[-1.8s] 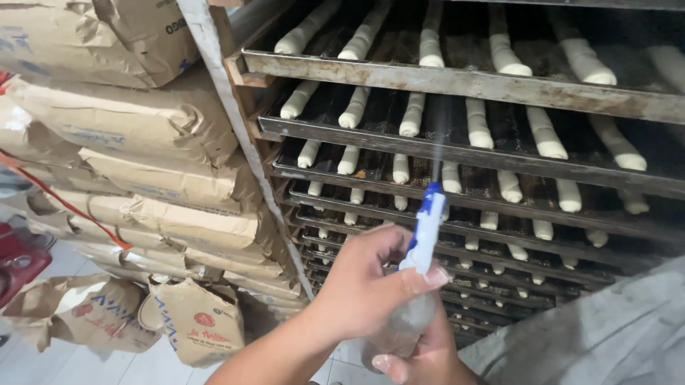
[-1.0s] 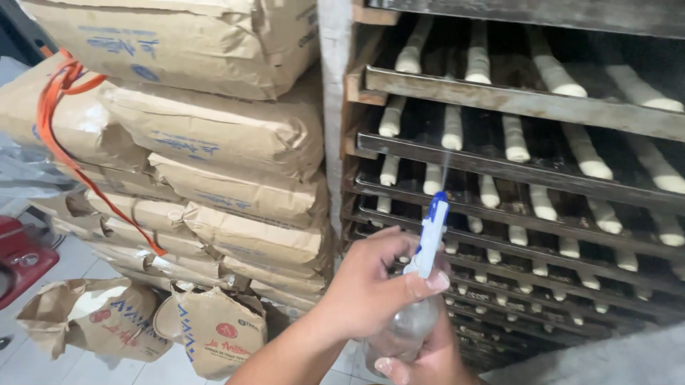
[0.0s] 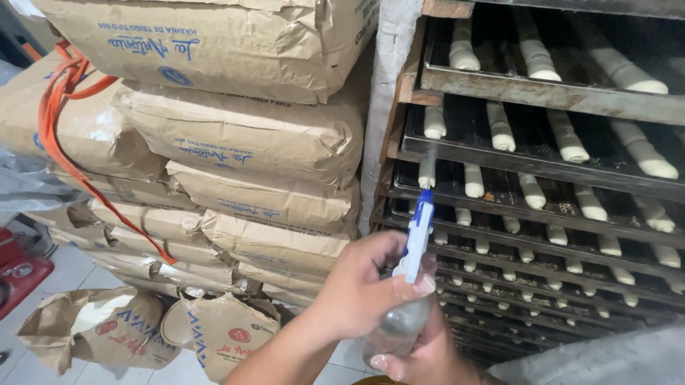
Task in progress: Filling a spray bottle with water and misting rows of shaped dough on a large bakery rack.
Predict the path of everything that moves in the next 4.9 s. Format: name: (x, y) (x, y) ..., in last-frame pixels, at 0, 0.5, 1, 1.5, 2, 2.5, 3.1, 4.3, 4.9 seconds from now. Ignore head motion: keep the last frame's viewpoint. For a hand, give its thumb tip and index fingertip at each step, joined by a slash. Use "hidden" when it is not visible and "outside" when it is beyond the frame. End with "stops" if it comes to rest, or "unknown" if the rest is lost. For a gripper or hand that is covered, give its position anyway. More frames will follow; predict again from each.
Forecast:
clear spray bottle with blue and white trigger head: (406, 293) (418, 303) (458, 319) (487, 321) (522, 334) (563, 352) (610, 369) outside outside
left hand: (432, 282)/(431, 262) (439, 297)/(434, 285) (487, 326)/(475, 294) (522, 331)/(502, 293) (569, 348)/(549, 302) (620, 372)/(603, 328) outside/(645, 343) outside outside
right hand: (375, 357)/(393, 272) (397, 368)/(403, 295) (438, 378)/(446, 304) (466, 381)/(479, 313) (480, 382)/(483, 326) outside/(518, 341) outside/(552, 359) outside/(635, 379) outside

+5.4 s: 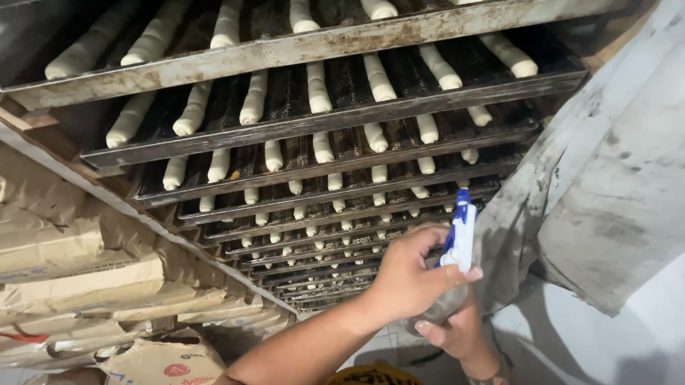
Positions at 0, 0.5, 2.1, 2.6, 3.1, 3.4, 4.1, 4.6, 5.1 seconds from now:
clear spray bottle with blue and white trigger head: (449, 267) (461, 286) (366, 276) (418, 273) (290, 280) (235, 287) (266, 285) (366, 262) (375, 249)
left hand: (473, 271)/(467, 239) (474, 313)/(467, 237) unknown
right hand: (420, 318)/(441, 257) (434, 322)/(463, 254) (368, 246)/(371, 241) (421, 241)/(423, 239) (273, 263)/(287, 256) (220, 265)/(235, 264) (265, 252)/(276, 258) (373, 223)/(395, 222) (382, 212)/(385, 220)

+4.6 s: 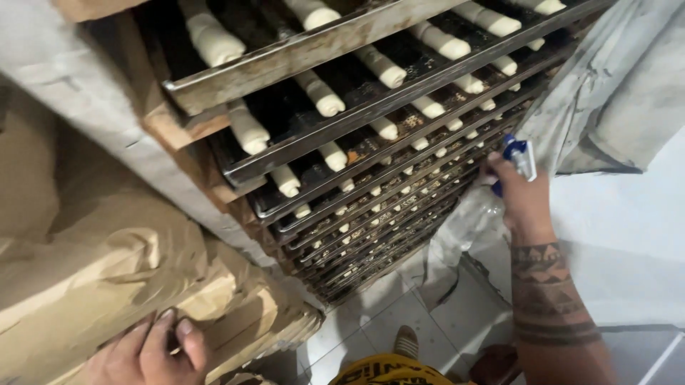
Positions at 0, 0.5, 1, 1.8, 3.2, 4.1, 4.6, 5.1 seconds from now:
clear spray bottle with blue and white trigger head: (492, 198) (491, 184) (367, 279) (394, 281) (433, 261) (470, 225) (499, 208) (518, 196)
left hand: (180, 321)/(167, 315) (192, 332)/(170, 323) (192, 326)/(178, 319) (175, 327)/(164, 322) (177, 330)/(162, 324) (174, 327)/(156, 322) (186, 333)/(149, 328) (195, 328)/(155, 322)
right hand: (494, 158)/(505, 152) (486, 149)/(492, 154) (338, 276)/(343, 259) (373, 272)/(377, 268) (417, 239)/(427, 243) (469, 203)/(470, 198) (505, 185)/(498, 186) (523, 168)/(518, 167)

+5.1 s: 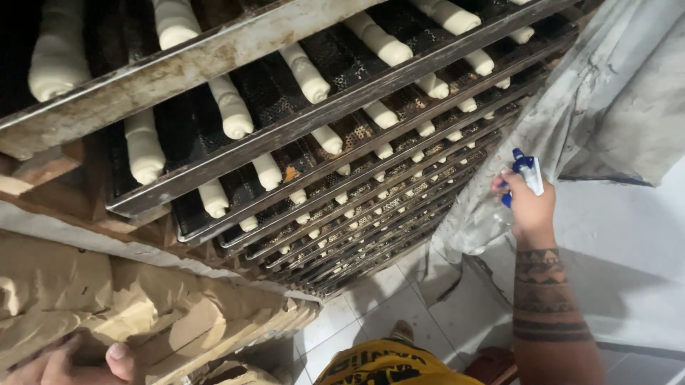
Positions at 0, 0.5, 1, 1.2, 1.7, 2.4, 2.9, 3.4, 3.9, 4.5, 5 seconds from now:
clear spray bottle with blue and white trigger head: (500, 206) (510, 201) (480, 224) (484, 220) (465, 229) (428, 250) (422, 248) (354, 285) (312, 314) (322, 305) (441, 232)
left hand: (110, 347)/(71, 339) (107, 340)/(81, 331) (106, 339)/(96, 348) (111, 342)/(81, 333) (117, 345)/(79, 331) (110, 348)/(75, 334) (98, 353)/(71, 338) (117, 346)/(89, 332) (113, 347)/(87, 329) (114, 351)/(89, 331) (108, 361)/(77, 343)
right hand: (506, 175)/(502, 174) (510, 173)/(512, 171) (482, 202)/(483, 197) (484, 201)/(486, 196) (460, 209)/(464, 203) (418, 229)/(423, 223) (417, 227)/(422, 219) (341, 270)/(347, 265) (297, 302)/(304, 293) (304, 298)/(316, 291) (437, 213)/(439, 208)

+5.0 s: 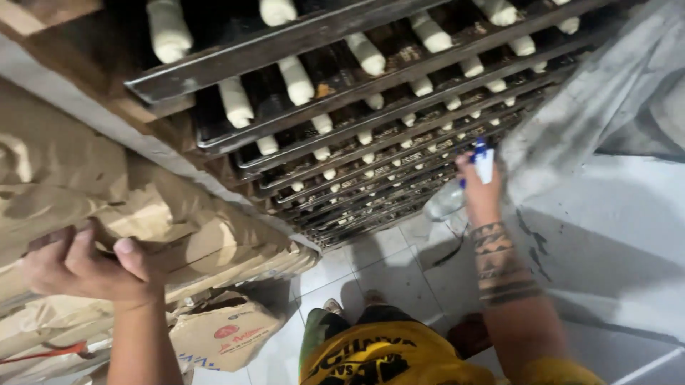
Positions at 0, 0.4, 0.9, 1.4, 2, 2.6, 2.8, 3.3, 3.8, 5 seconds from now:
clear spray bottle with blue and white trigger head: (461, 185) (504, 182) (475, 202) (477, 204) (461, 209) (428, 221) (423, 224) (416, 229) (392, 240) (362, 253)
right hand: (461, 164)/(464, 159) (510, 163)/(514, 155) (479, 181)/(477, 179) (479, 185)/(482, 180) (464, 191)/(467, 185) (426, 206)/(428, 199) (418, 209)/(419, 211) (407, 212)/(411, 214) (383, 229)/(384, 227) (350, 245)/(356, 241)

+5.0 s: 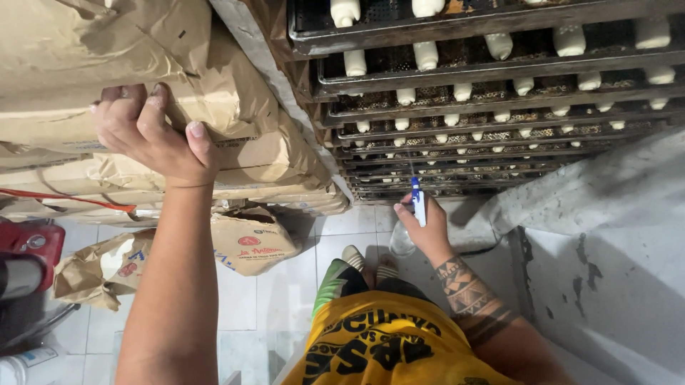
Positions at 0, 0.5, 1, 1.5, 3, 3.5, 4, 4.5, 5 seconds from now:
clear spray bottle with blue and white trigger head: (408, 220) (400, 220) (381, 225) (376, 220) (396, 224) (394, 222) (429, 214) (428, 211) (456, 210)
left hand: (188, 128)/(159, 93) (189, 128)/(158, 92) (190, 127)/(159, 90) (192, 127)/(160, 90) (204, 127)/(167, 91) (205, 131)/(167, 94) (205, 131)/(167, 93) (205, 130)/(167, 94) (200, 126)/(168, 97)
right hand: (398, 207)/(405, 206) (391, 205)/(398, 202) (368, 214)/(375, 216) (364, 211)/(371, 208) (386, 219)/(391, 212) (386, 214)/(388, 208) (424, 194)/(427, 202) (422, 198)/(426, 199) (450, 198)/(452, 193)

